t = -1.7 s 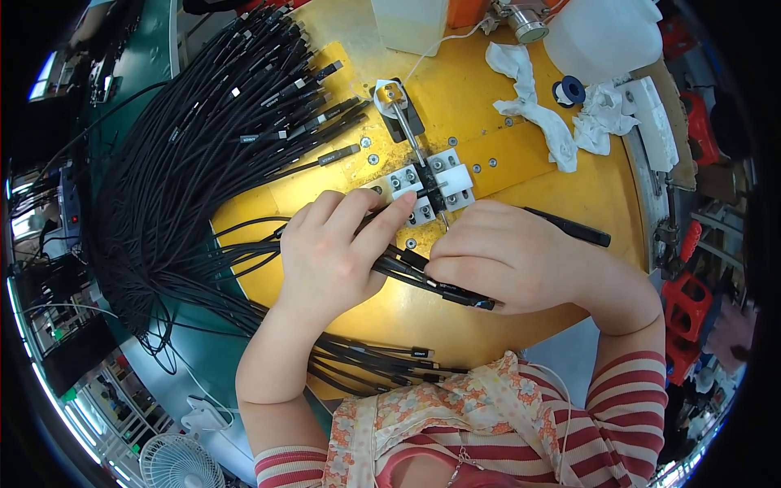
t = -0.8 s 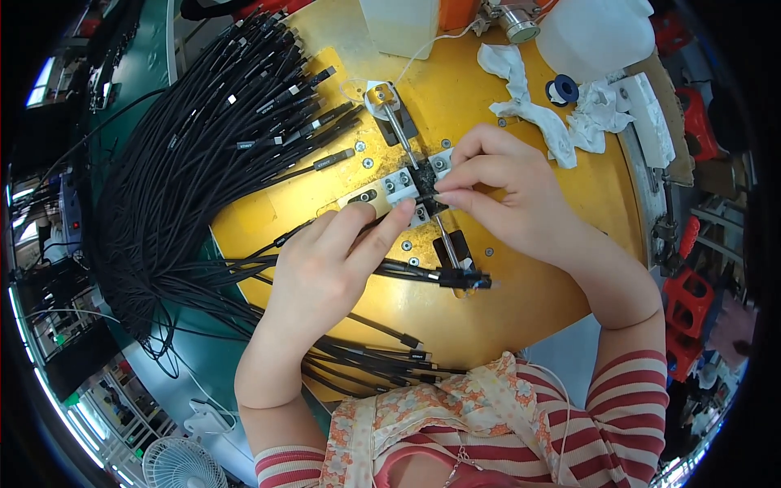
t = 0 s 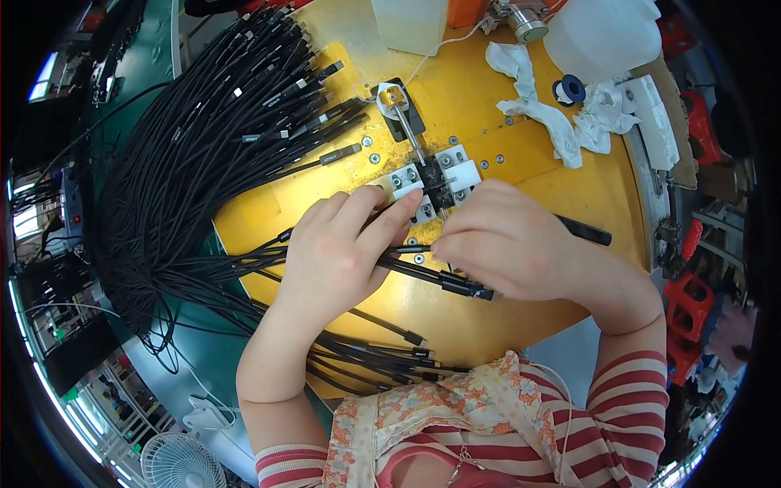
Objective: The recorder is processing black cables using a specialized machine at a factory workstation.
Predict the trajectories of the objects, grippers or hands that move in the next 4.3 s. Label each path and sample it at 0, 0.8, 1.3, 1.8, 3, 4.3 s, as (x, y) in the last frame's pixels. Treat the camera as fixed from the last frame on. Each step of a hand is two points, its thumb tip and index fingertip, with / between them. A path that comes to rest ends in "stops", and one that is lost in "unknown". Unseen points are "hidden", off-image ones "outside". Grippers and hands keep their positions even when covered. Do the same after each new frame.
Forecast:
bunch of black cables: (397, 264) (402, 291) (406, 241) (405, 240) (397, 242) (383, 277)
left hand: (392, 237)/(416, 195) (395, 279)/(406, 252) (377, 231)/(407, 195) (379, 230)/(408, 195) (366, 236)/(409, 198) (364, 270)/(379, 235)
right hand: (460, 265)/(445, 252) (464, 264)/(465, 256) (457, 195)/(457, 187) (481, 247)/(468, 232) (458, 192)/(461, 185) (477, 275)/(473, 269)

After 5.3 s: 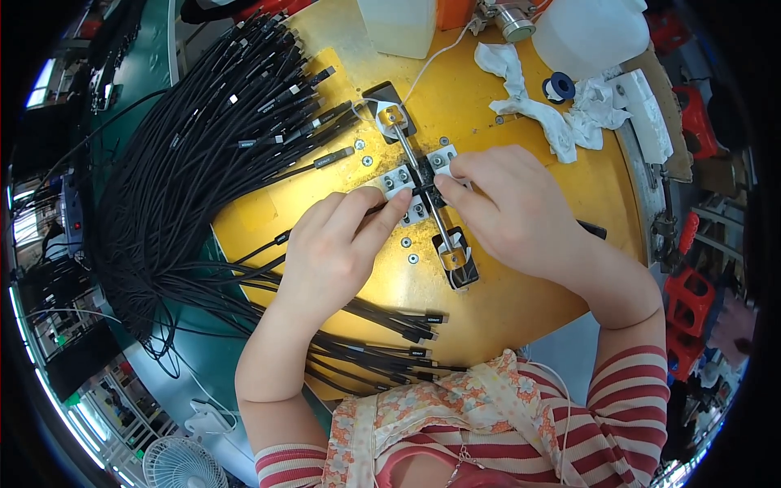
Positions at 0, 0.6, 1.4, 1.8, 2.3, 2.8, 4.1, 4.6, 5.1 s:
pair of black cables: (262, 255) (262, 255) (280, 251) (354, 295) (281, 257) (255, 254) (261, 255) (310, 279) (377, 283)
left hand: (378, 228)/(403, 193) (379, 225)/(400, 195) (286, 257)/(276, 237) (342, 260)/(342, 229) (413, 248)/(412, 222) (375, 226)/(387, 197) (365, 228)/(398, 193) (343, 291)/(353, 237) (420, 290)/(415, 274)
right hand: (461, 204)/(450, 183) (470, 219)/(451, 188) (473, 209)/(458, 187) (470, 217)/(456, 199) (453, 245)/(442, 233) (453, 198)/(452, 190) (458, 208)/(455, 200) (461, 209)/(457, 200) (458, 287)/(443, 266)

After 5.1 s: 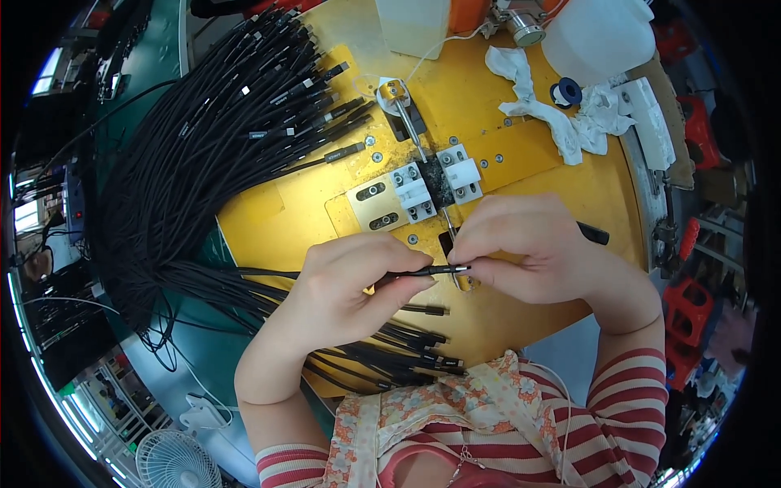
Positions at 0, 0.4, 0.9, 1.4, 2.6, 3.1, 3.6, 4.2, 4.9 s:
pair of black cables: (384, 277) (300, 266) (288, 238) (287, 237) (346, 337) hidden hidden hidden hidden
bunch of black cables: hidden hidden hidden hidden hidden (185, 166) (275, 249) (283, 237) (287, 226)
left hand: (425, 287)/(421, 271) (419, 279)/(419, 263) (390, 227)/(412, 192) (384, 225)/(410, 193) (370, 332)/(361, 319) (150, 206)/(137, 201) (381, 241)/(394, 208) (403, 242)/(405, 215) (376, 231)/(411, 196)
right hand: (462, 285)/(448, 263) (458, 277)/(451, 268) (459, 193)/(456, 186) (467, 198)/(455, 183) (502, 158)/(505, 148) (490, 174)/(495, 174) (461, 241)/(453, 221) (459, 228)/(455, 219) (457, 192)/(452, 182)

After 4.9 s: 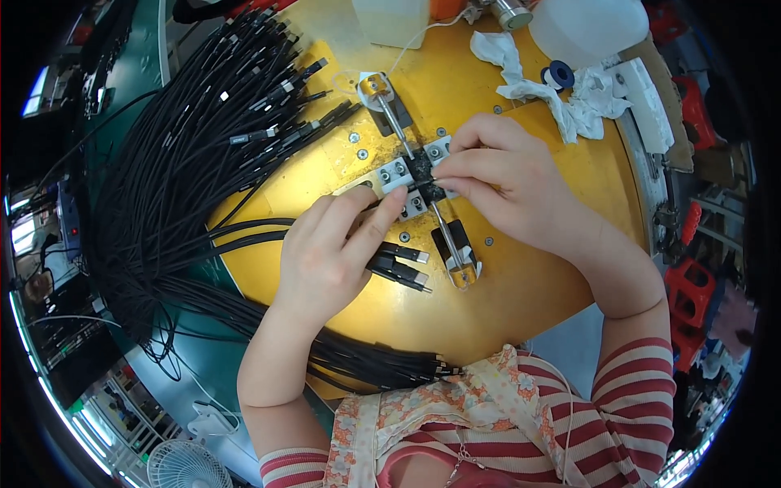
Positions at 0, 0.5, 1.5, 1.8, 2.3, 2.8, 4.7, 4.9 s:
bunch of black cables: (275, 231) (274, 235) (272, 267) (274, 248) (273, 231) (272, 235) stops
left hand: (368, 230)/(401, 191) (364, 230)/(402, 188) (379, 282)/(391, 246) (390, 263)/(390, 235) (361, 228)/(400, 189) (363, 232)/(399, 188) (362, 231)/(395, 189) (368, 234)/(398, 189)
right hand: (450, 185)/(444, 175) (458, 204)/(449, 188) (455, 259)/(456, 250) (442, 252)/(439, 242) (447, 186)/(446, 179) (441, 251)/(431, 247) (447, 208)/(441, 197) (429, 255)/(416, 250)

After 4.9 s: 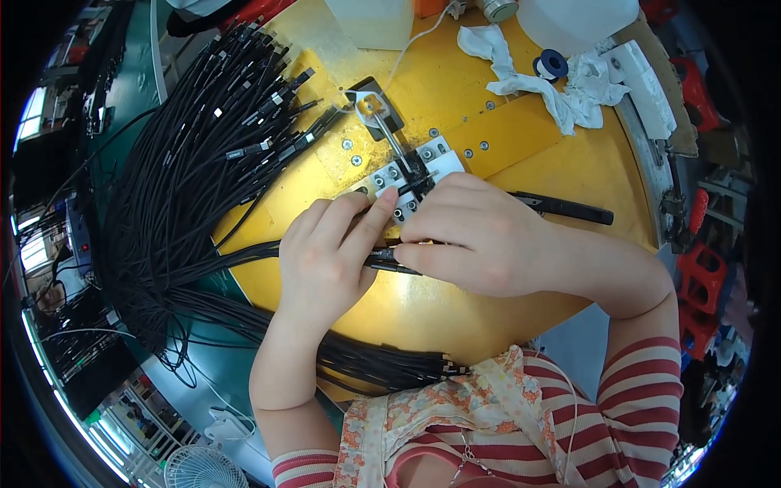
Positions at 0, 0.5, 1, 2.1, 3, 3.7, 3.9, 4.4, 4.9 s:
bunch of black cables: (267, 250) (264, 253) (259, 257) (258, 263) (262, 258) (263, 259) (257, 262) (285, 289) hidden
left hand: (367, 239)/(392, 193) (359, 232)/(383, 195) (355, 235)/(388, 199) (360, 236)/(384, 195) (367, 234)/(389, 198) (364, 227)/(390, 191) (362, 225)/(387, 191) (369, 296)/(360, 290) (212, 226)/(200, 204)
right hand: (425, 258)/(411, 254) (446, 221)/(442, 214) (437, 189)/(436, 181) (455, 229)/(448, 222) (440, 190)/(435, 183) (458, 196)/(445, 181) (453, 199)/(437, 185) (453, 190)/(453, 185) (454, 193)/(456, 186)

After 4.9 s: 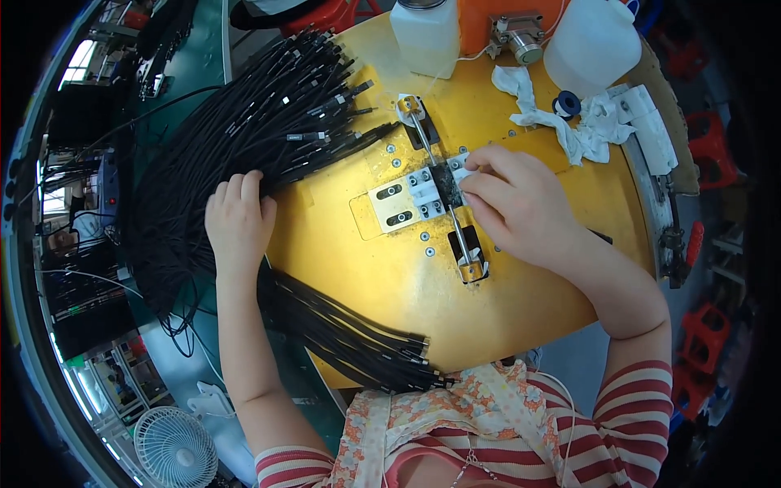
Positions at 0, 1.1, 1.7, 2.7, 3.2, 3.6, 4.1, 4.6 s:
bunch of black cables: (266, 179) (294, 225) (308, 216) (303, 219) (304, 220) (305, 236) (302, 238) (307, 229)
left hand: (256, 199)/(250, 176) (412, 236)/(405, 218) (400, 222)/(426, 195) (409, 237)/(409, 210) (416, 256)/(420, 228) (408, 270)/(399, 260) (422, 279)/(397, 275) (425, 249)/(415, 239)
right hand: (475, 201)/(478, 195) (472, 249)/(463, 236) (470, 194)/(465, 184) (458, 216)/(453, 208) (456, 240)/(449, 230) (428, 284)/(434, 267) (451, 285)/(463, 276) (452, 282)/(449, 263)

